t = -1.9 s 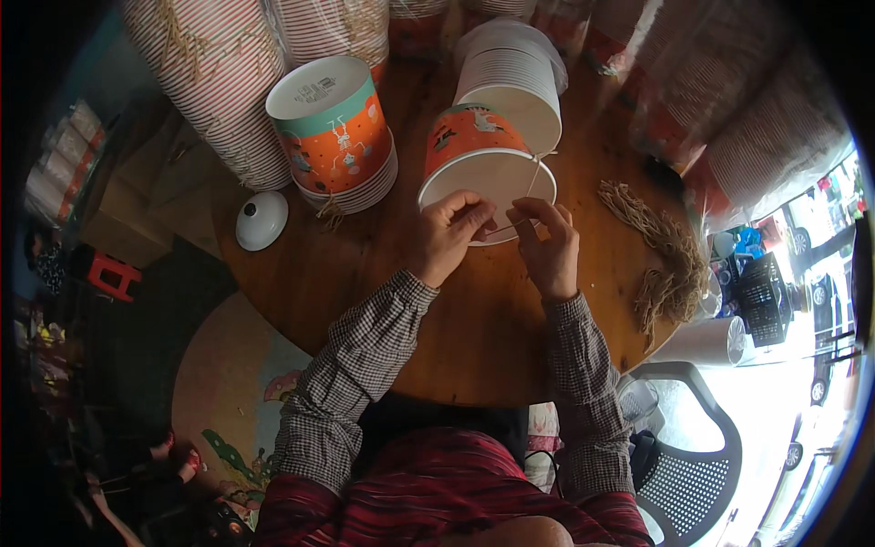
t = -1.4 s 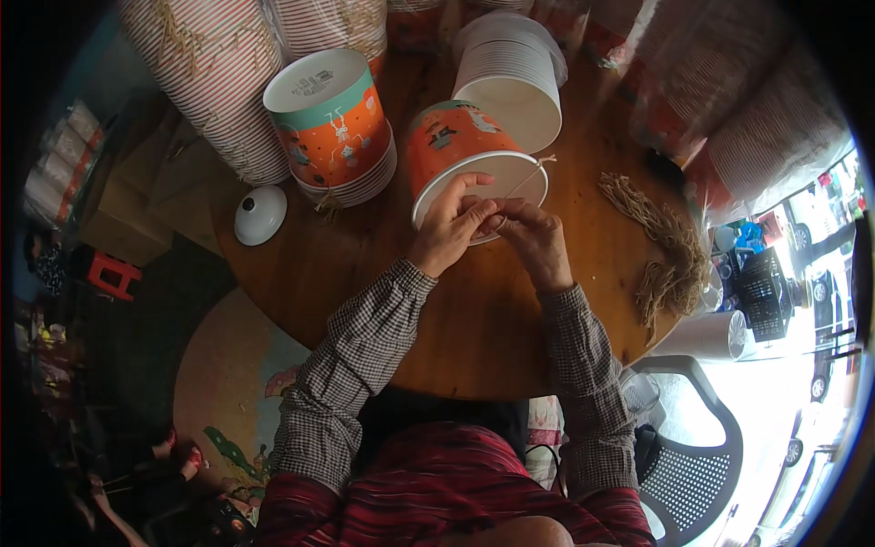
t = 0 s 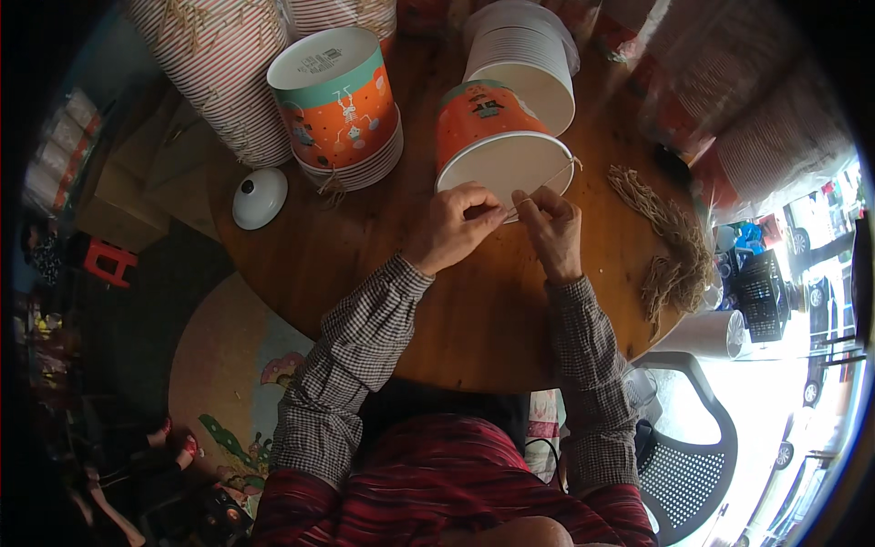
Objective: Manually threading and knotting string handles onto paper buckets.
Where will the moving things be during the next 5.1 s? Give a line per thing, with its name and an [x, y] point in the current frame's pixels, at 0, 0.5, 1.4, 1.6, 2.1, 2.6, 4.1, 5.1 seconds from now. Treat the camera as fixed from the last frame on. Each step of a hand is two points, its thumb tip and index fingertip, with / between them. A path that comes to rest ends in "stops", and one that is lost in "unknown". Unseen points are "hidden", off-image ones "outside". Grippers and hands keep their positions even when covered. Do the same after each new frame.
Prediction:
orange and teal paper bucket: [500, 148] [508, 152] [521, 160] [526, 161] stops
tan twine string: [540, 194] [543, 188] [522, 194] [508, 200] [516, 207] [507, 196] [509, 208] [506, 211]
left hand: [503, 213]/[500, 209] [493, 186]/[495, 192] [489, 191]/[483, 184] [490, 192]/[492, 200] [507, 206]/[513, 210] [498, 198]/[503, 200] [502, 205]/[503, 201] [496, 205]/[502, 209]
right hand: [522, 196]/[527, 210] [540, 198]/[544, 192] [546, 201]/[547, 193] [529, 207]/[529, 201] [521, 209]/[522, 204] [515, 207]/[510, 199] [514, 212]/[516, 210] [510, 211]/[509, 206]

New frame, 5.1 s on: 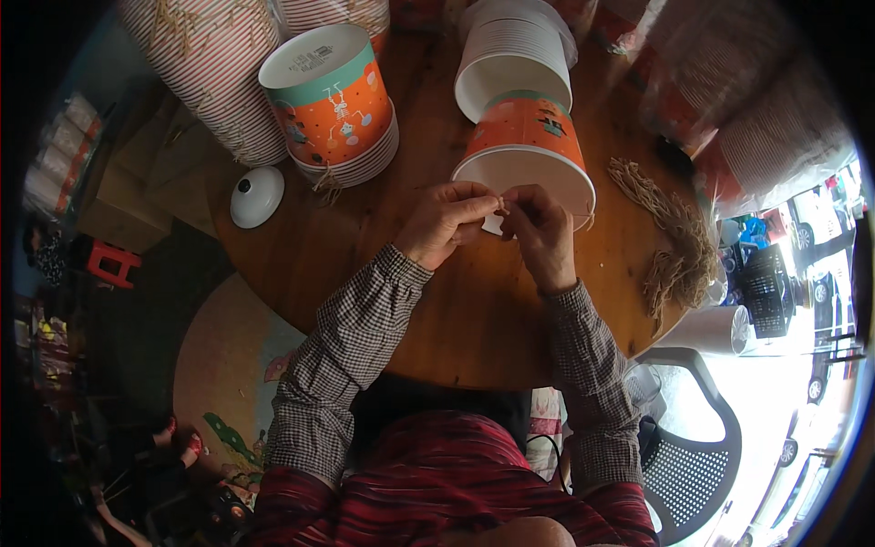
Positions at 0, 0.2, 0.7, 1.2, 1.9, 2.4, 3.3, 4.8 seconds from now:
tan twine string: [502, 205] [499, 201] [498, 199] [503, 193] [510, 201] [504, 196] [495, 195] [484, 187]
right hand: [506, 204]/[505, 200] [504, 205]/[504, 195] [509, 205]/[510, 197] [516, 200]/[513, 189] [522, 195]/[514, 198] [507, 208]/[505, 194] [511, 206]/[511, 199] [524, 197]/[524, 196]

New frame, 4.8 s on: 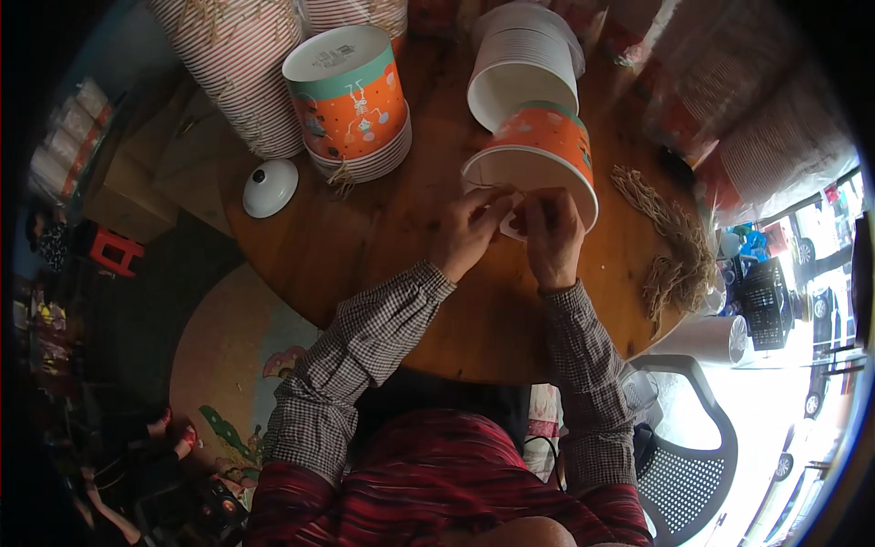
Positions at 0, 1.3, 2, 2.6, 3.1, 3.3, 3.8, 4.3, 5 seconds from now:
orange and teal paper bucket: [535, 165] [541, 151] [546, 155] [548, 153] [542, 153] stops
tan twine string: [492, 187] [500, 164] [503, 179] [490, 175] [485, 166] [497, 173] [499, 172] [505, 175] [502, 165]
left hand: [509, 203]/[513, 202] [512, 187]/[508, 183] [520, 207]/[519, 203] [511, 191]/[512, 193] [492, 175]/[502, 179] [498, 180]/[510, 186] [508, 191]/[514, 194] [513, 203]/[518, 200] [499, 180]/[501, 181]
right hand: [529, 199]/[530, 198] [526, 195]/[528, 189] [523, 189]/[520, 190] [539, 184]/[533, 190] [520, 205]/[519, 200] [521, 204]/[521, 203] [517, 206]/[516, 202] [516, 211]/[515, 204] [502, 236]/[499, 228]

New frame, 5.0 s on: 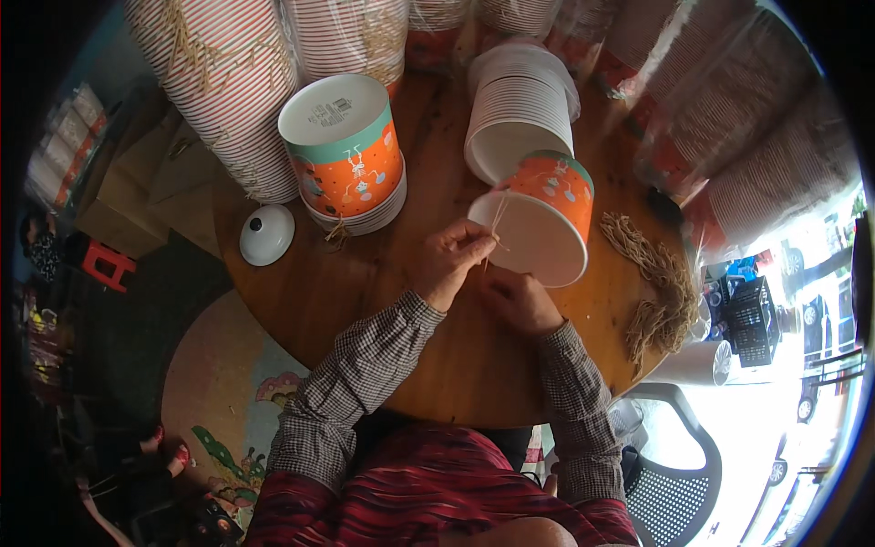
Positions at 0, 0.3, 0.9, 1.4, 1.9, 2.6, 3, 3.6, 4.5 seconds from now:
orange and teal paper bucket: [536, 216] [544, 215] [547, 219] [532, 237] [542, 246] [540, 252] [547, 264] [546, 266] [517, 252]
tan twine string: [496, 222] [498, 227] [509, 242] [490, 238] [497, 247] [498, 252] [482, 244] [470, 269] [436, 278]
left hand: [494, 240]/[496, 240] [494, 239]/[493, 236] [499, 254]/[503, 253] [489, 243]/[489, 241] [491, 251]/[489, 251] [495, 255]/[487, 254] [491, 246]/[481, 247] [470, 253]/[477, 260] [432, 259]/[427, 266]
right hand: [494, 288]/[491, 280] [512, 270]/[511, 263] [499, 280]/[499, 281] [485, 290]/[481, 286] [492, 277]/[487, 277] [475, 312]/[466, 294] [466, 313]/[459, 297] [454, 311]/[451, 301] [445, 335]/[440, 329]

